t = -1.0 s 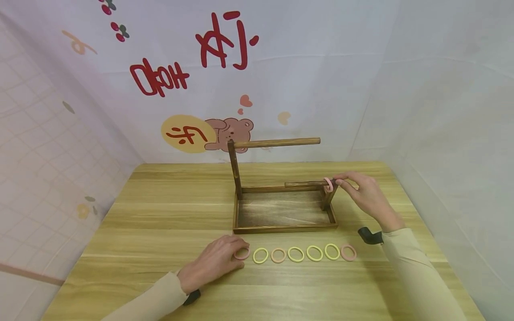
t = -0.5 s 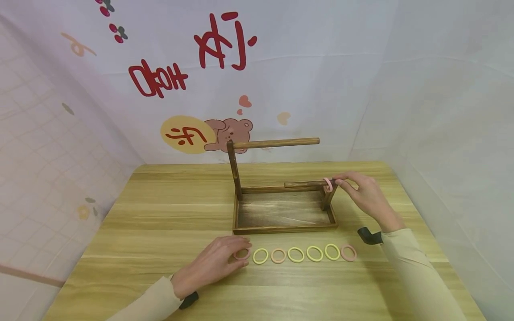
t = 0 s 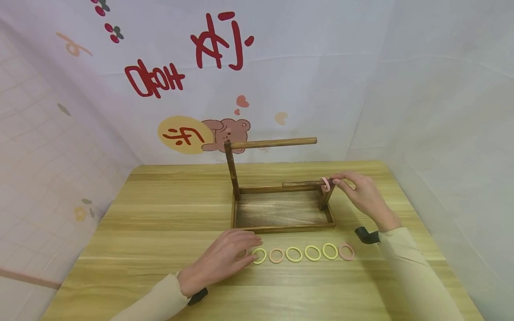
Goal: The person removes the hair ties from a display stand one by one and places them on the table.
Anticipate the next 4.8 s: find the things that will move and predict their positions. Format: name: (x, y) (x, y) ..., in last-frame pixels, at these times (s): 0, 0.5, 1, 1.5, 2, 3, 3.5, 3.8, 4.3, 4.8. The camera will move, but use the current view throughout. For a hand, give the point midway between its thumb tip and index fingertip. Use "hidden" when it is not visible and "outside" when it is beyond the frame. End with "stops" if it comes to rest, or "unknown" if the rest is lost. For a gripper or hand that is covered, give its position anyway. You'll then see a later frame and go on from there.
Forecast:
left hand: (260, 252) (279, 233) (298, 220) (314, 207) (322, 195) (331, 185) stops

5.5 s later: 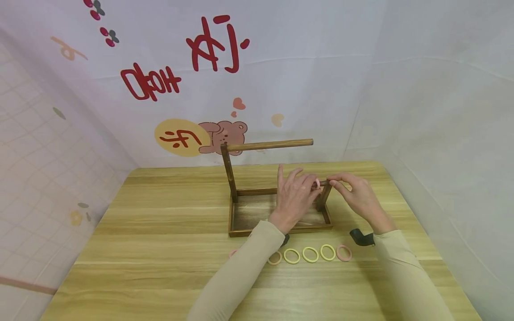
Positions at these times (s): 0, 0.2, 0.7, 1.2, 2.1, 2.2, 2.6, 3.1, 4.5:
light pink hair tie: (317, 184) (316, 184) (311, 184) (307, 184) (298, 185) (297, 185) (293, 185) (292, 186) (285, 187)
left hand: (320, 186) (319, 186) (314, 187) (310, 187) (301, 185) (300, 185) (298, 185) (296, 186) (289, 188)

